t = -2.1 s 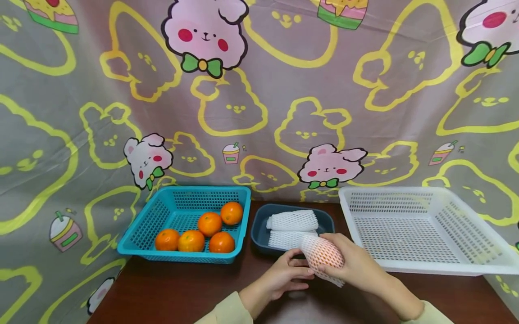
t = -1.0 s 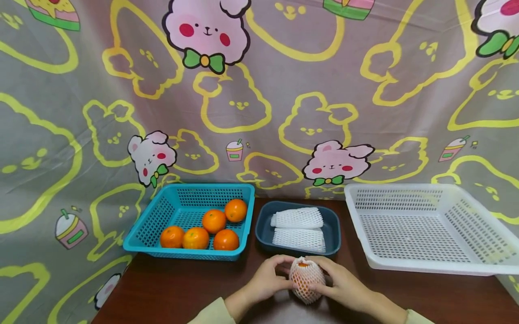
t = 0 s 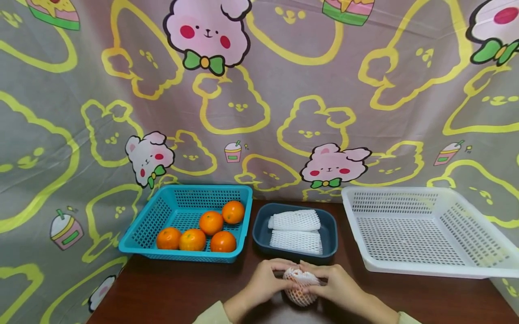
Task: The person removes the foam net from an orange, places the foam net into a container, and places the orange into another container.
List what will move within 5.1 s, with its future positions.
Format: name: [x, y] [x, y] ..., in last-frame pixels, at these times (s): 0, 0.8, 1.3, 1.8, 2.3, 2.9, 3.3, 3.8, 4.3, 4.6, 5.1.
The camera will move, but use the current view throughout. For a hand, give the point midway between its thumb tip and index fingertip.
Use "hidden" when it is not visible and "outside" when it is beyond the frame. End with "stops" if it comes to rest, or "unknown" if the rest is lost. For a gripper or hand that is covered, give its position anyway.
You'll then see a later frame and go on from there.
orange: [301, 289] [290, 294] [287, 288] [286, 286] [282, 284] stops
white foam net: [301, 284] [292, 284] [290, 282] [288, 278] [284, 276] [284, 272] [284, 267] [280, 247] [273, 229] [270, 224] [268, 227]
left hand: [299, 277] [292, 271] [290, 278] [287, 273] [286, 275] [286, 279] stops
right hand: [301, 280] [295, 290] [295, 287] [290, 281] [290, 283] [288, 273] [288, 266] [284, 247] [278, 225] [276, 217] [274, 223]

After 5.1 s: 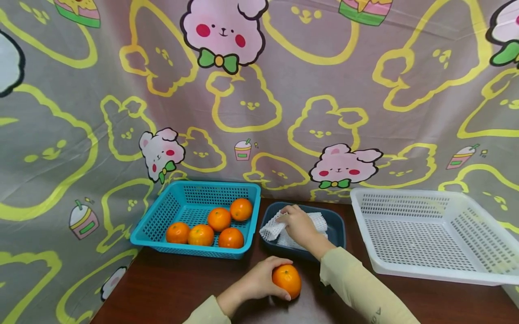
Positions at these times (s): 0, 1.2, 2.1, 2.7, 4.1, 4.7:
orange: [285, 282] [286, 282] [283, 281] [276, 271] [209, 226] [194, 211]
left hand: [292, 280] [292, 280] [290, 277] [281, 266] [212, 219] [193, 204]
right hand: [282, 222] [280, 228] [280, 223] [280, 216] [262, 221] [250, 229]

